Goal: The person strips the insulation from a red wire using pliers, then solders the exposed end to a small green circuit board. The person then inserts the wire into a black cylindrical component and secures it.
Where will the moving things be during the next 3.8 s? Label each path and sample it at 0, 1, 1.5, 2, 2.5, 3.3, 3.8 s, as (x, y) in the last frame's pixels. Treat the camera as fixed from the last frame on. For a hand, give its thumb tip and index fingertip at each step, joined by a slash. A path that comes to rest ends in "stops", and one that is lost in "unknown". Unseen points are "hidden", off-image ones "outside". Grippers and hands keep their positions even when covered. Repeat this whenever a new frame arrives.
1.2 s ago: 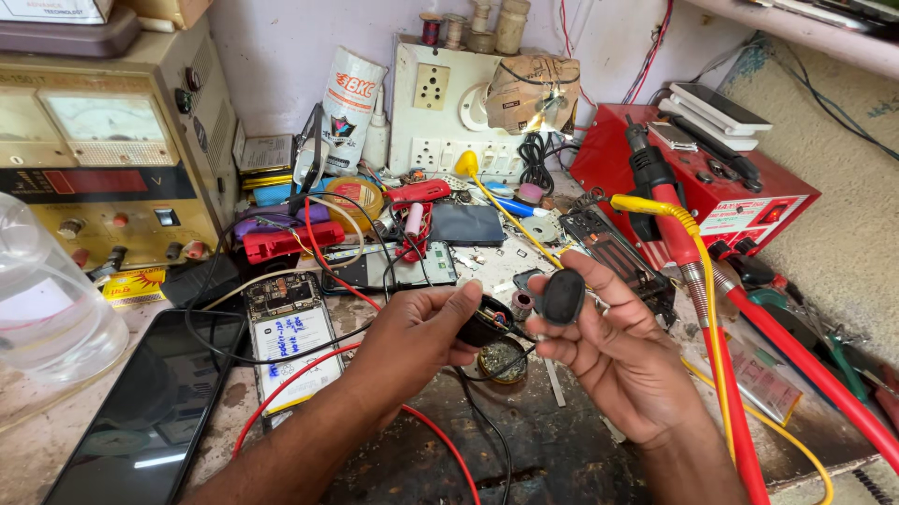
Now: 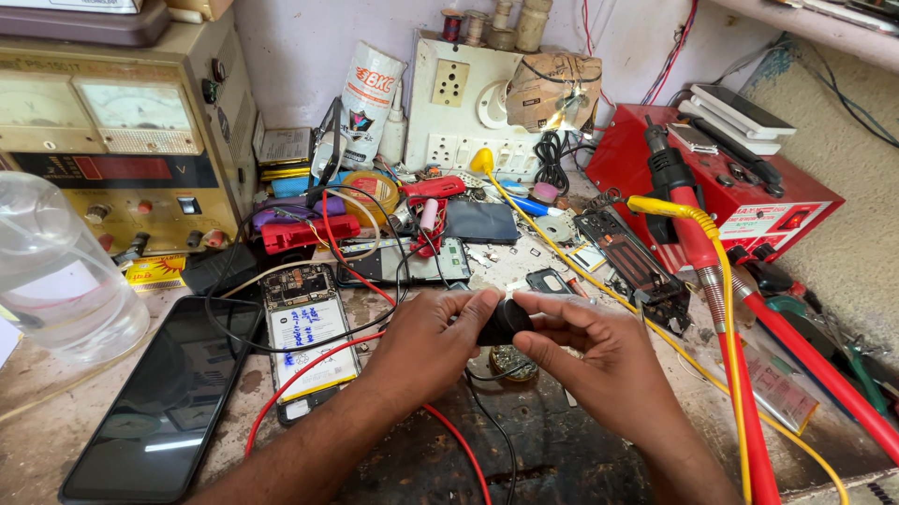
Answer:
black cylindrical charger housing with cable: (494, 324) (499, 317) (506, 316) (512, 319) (515, 322) (518, 313) (520, 298)
black oval end cap: (517, 317) (527, 317) (533, 315) (536, 318) (538, 322) (544, 318) (530, 325)
left hand: (494, 295)/(498, 314) (517, 366)/(485, 257) (510, 351)/(501, 283) (515, 358)/(509, 285) (518, 359)/(510, 286) (532, 355)/(533, 285) (521, 339)/(521, 276)
right hand: (524, 344)/(519, 298) (537, 331)/(519, 289) (536, 326)/(515, 281) (538, 327)/(518, 286) (540, 333)/(522, 293) (557, 329)/(529, 288) (525, 368)/(557, 246)

